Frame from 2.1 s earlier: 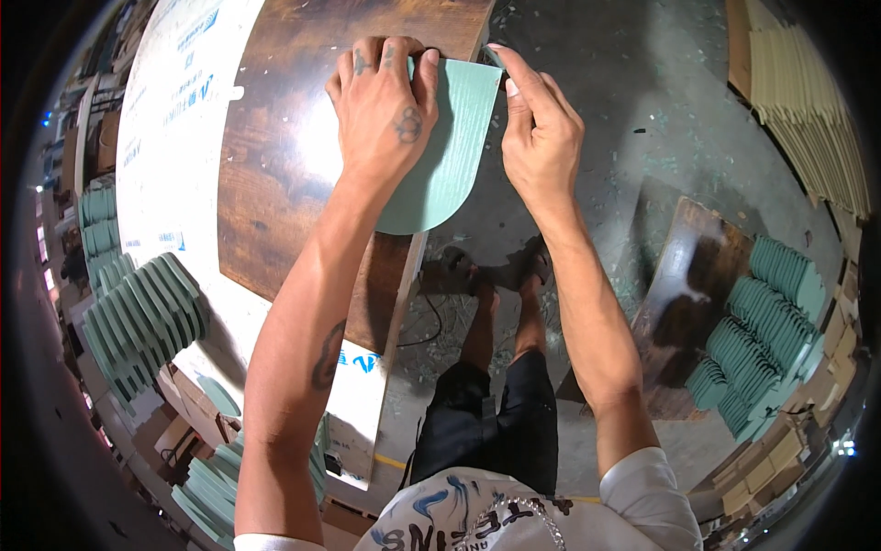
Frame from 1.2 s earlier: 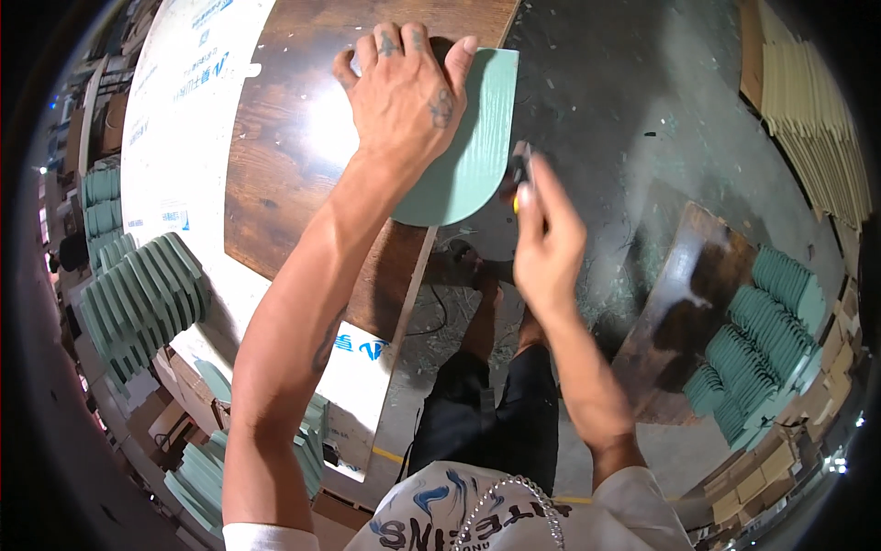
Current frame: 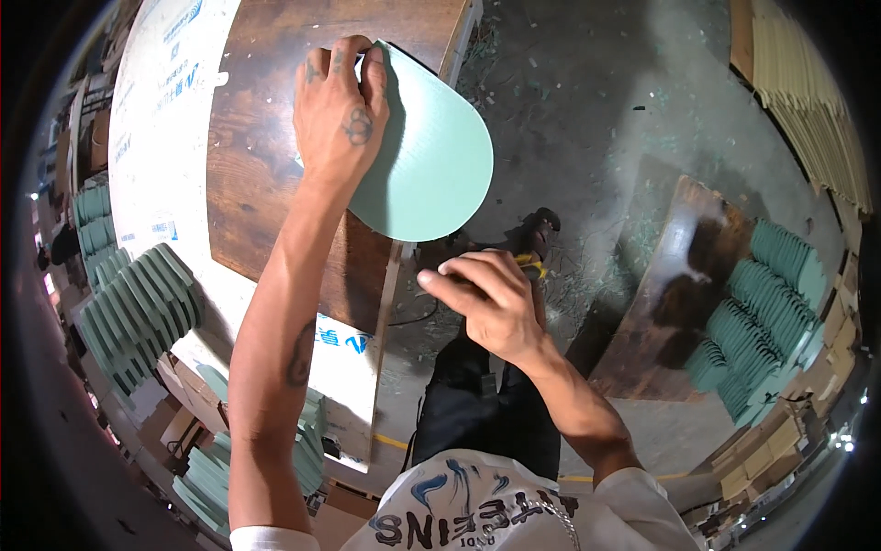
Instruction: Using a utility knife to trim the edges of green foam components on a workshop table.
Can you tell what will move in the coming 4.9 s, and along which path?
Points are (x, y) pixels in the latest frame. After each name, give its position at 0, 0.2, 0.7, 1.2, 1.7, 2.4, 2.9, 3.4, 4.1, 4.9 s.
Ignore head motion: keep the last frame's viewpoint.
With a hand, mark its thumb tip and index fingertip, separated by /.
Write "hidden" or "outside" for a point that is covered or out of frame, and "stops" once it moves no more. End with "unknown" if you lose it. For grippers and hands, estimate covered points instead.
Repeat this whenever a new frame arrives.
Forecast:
green arch-shaped foam piece: (406, 149) (411, 144) (418, 148) (426, 142) (433, 163) (524, 290) (498, 261) (382, 154) (388, 159) (392, 165)
yellow and black utility knife: (507, 266) (505, 138) (500, 232) (578, 134) (511, 253) (610, 279) (598, 310) (567, 266) (539, 110) (544, 127)
left hand: (378, 59)/(368, 46) (378, 58)/(368, 45) (348, 99)/(359, 54) (409, 103)/(390, 66) (389, 125)/(347, 103) (556, 254)/(528, 242) (449, 182)/(421, 158) (373, 71)/(353, 44) (350, 84)/(365, 60) (356, 80)/(368, 62)
right hand: (466, 277)/(420, 272) (512, 155)/(489, 102) (502, 211)/(508, 173) (528, 127)/(476, 102) (492, 197)/(485, 169) (559, 288)/(588, 287) (567, 251)/(565, 277) (588, 212)/(550, 224) (506, 112)/(430, 106) (516, 129)/(435, 110)

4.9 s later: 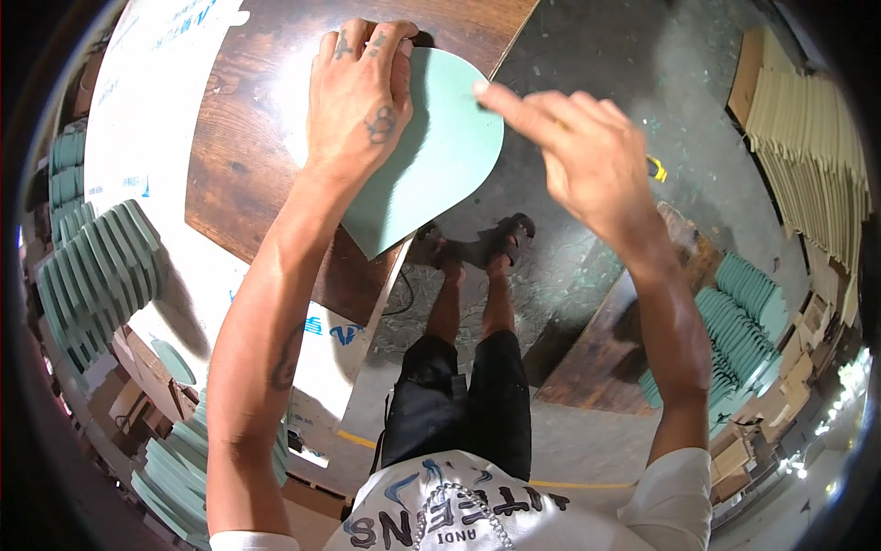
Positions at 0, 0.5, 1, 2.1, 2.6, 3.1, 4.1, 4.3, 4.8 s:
green arch-shaped foam piece: (413, 146) (407, 152) (410, 149) (396, 148) (438, 201) (469, 192) (383, 202) (425, 166) (387, 162)
yellow and black utility knife: (585, 141) (555, 210) hidden (486, 241) (554, 251) (560, 316) (518, 328) (549, 290) (456, 302)
left hand: (396, 47)/(413, 32) (392, 60)/(407, 38) (395, 53)/(411, 35) (386, 53)/(397, 29) (383, 113)/(358, 124) (329, 175)/(367, 161) (448, 127)/(450, 105) (490, 107)/(446, 27) (486, 156)/(426, 44)
right hand: (551, 135)/(483, 99) (526, 201)/(463, 174) (515, 196)/(476, 158) (448, 208)/(455, 185) (535, 207)/(521, 228) (572, 269)/(550, 272) (518, 299)/(501, 272) (581, 241)/(556, 232) (458, 272)/(437, 258)

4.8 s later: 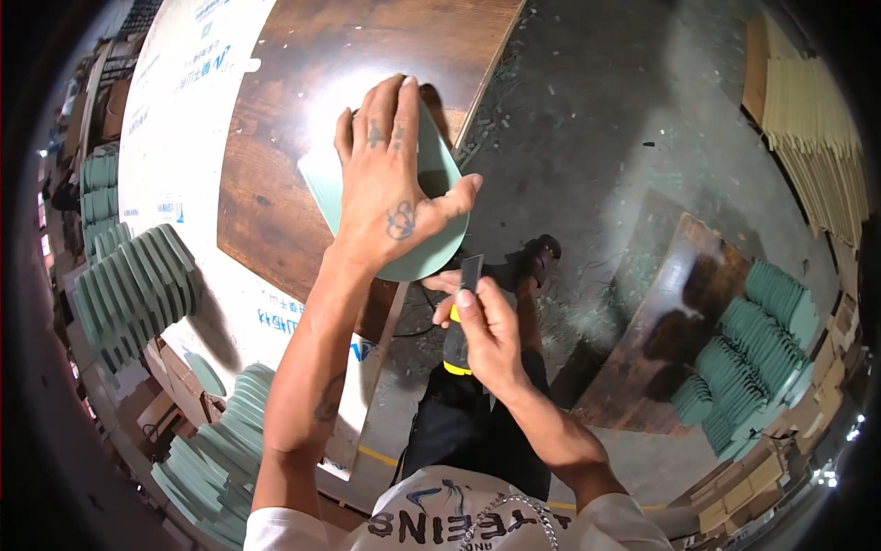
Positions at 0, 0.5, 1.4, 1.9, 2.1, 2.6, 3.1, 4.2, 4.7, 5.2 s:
green arch-shaped foam piece: (388, 193) (406, 211) (403, 208) (412, 221) (392, 222) (426, 231) (394, 183) (432, 191) stops
yellow and black utility knife: (461, 320) hidden hidden (511, 183) (515, 210) (522, 273) (522, 377) (553, 128) (542, 171) (514, 247)
left hand: (479, 181)/(413, 83) (423, 126)/(423, 108) (417, 125)/(418, 113) (436, 141)/(442, 130) (404, 135)/(410, 119) (473, 353)/(470, 256) (361, 57)/(384, 82) (441, 112)/(439, 80) (430, 112)/(432, 80) (432, 112)/(429, 86)
right hand: (462, 291)/(444, 279) (486, 164)/(457, 137) (486, 256)/(477, 223) (501, 169)/(483, 138) (465, 249)/(431, 232) (504, 206)/(500, 205) (518, 321)/(503, 329) (509, 118)/(471, 104) (516, 156)/(484, 125) (514, 191)/(483, 162)

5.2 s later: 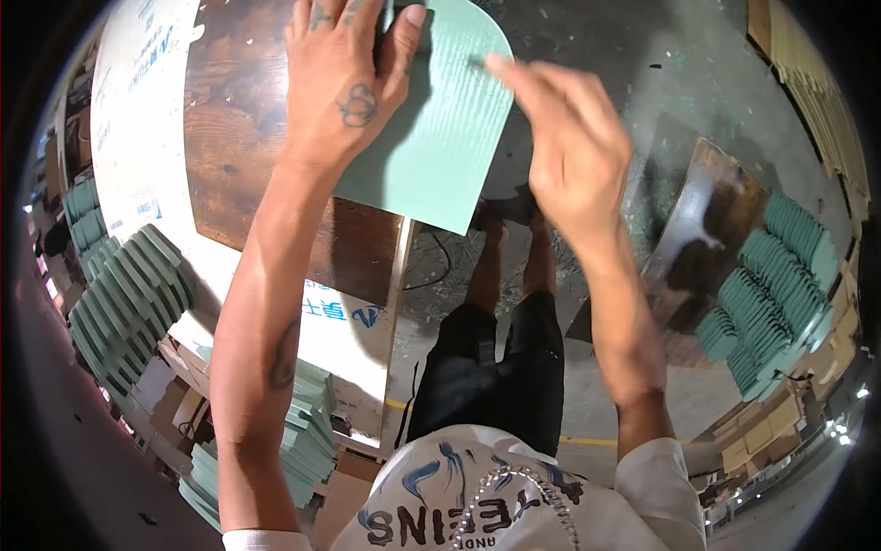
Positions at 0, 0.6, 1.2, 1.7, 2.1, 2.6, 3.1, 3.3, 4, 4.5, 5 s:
green arch-shaped foam piece: (420, 117) (430, 114) (410, 111) (415, 121) (408, 119) (418, 119) (411, 118) (409, 135) (417, 122) (421, 124) (413, 127)
yellow and black utility knife: (539, 171) (507, 267) (462, 249) (504, 23) (494, 14) (569, 168) (557, 220) (563, 91) (565, 170) (563, 223) (596, 135)
left hand: (413, 18)/outside (445, 33)/outside (384, 59)/(300, 20) (417, 34)/(394, 8) (420, 33)/(394, 8) (412, 32)/(395, 13) (407, 23)/outside (399, 47)/outside (416, 66)/(392, 28) (391, 54)/(374, 28) (375, 61)/(344, 40)
right hand: (530, 103)/(489, 66) (477, 275)/(462, 263) (460, 254)/(450, 226) (495, 17)/outside (481, 7)/outside (534, 160)/(483, 151) (516, 203)/(485, 172) (510, 72)/(463, 29) (534, 84)/(507, 47) (509, 217)/(478, 202) (536, 129)/(482, 104)

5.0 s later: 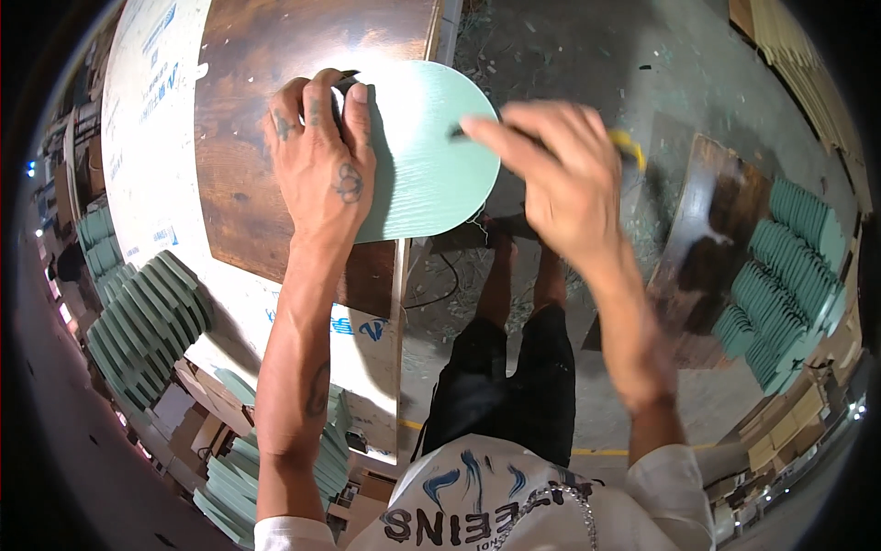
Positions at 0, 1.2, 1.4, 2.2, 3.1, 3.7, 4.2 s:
green arch-shaped foam piece: (406, 152) (485, 273) (524, 320) (749, 168) (476, 259) (765, 534) (713, 506)
yellow and black utility knife: (571, 141) (613, 273) (698, 338) hidden hidden hidden hidden
left hand: (366, 95)/(337, 77) (436, 161)/(441, 157) (581, 309)/(535, 254) (462, 446)/(471, 447) unknown
right hand: (517, 142)/(461, 126) (540, 291)/(576, 282) (602, 352)/(635, 326) unknown

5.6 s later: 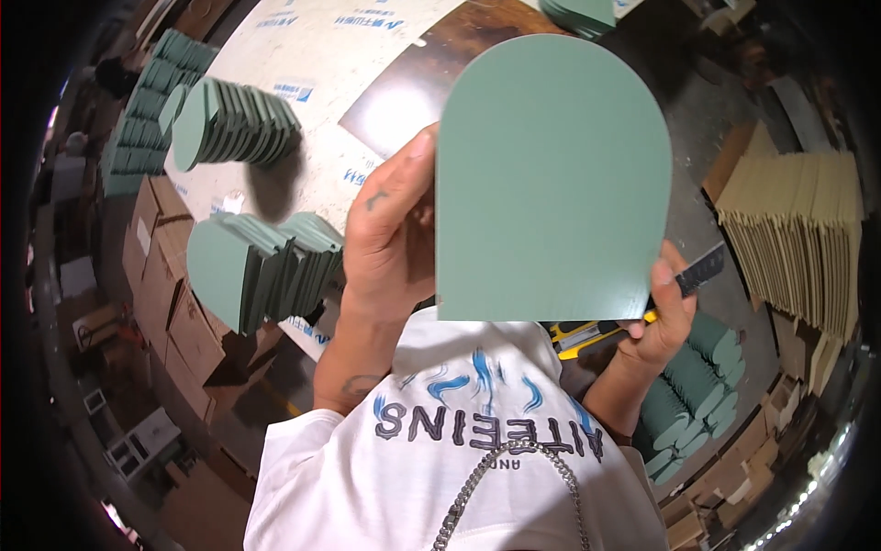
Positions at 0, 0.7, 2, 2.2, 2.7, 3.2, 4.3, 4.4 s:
green arch-shaped foam piece: (551, 186) (463, 186) (191, 121) stops
yellow and black utility knife: (626, 314) (548, 265) (519, 174) (536, 134) (628, 120) (612, 98) (540, 174) (544, 147)
green arch-shaped foam piece: (584, 7) (584, 7) (584, 7) (584, 7) (584, 7) (577, 8) (491, 82) (489, 87)
left hand: (393, 147)/(462, 118) (351, 219)/(359, 174) (257, 105)/(254, 91) (389, 5)/(394, 10) outside (546, 7)/(522, 6) (465, 54)/(462, 51) (467, 58)/(456, 52)
right hand: (664, 260)/(629, 245) (540, 220)/(521, 197) (490, 135)/(485, 143) (511, 117)/(500, 119) (618, 96)/(608, 97) (608, 76)/(606, 76) (552, 145)/(531, 147) (547, 138)/(532, 134)

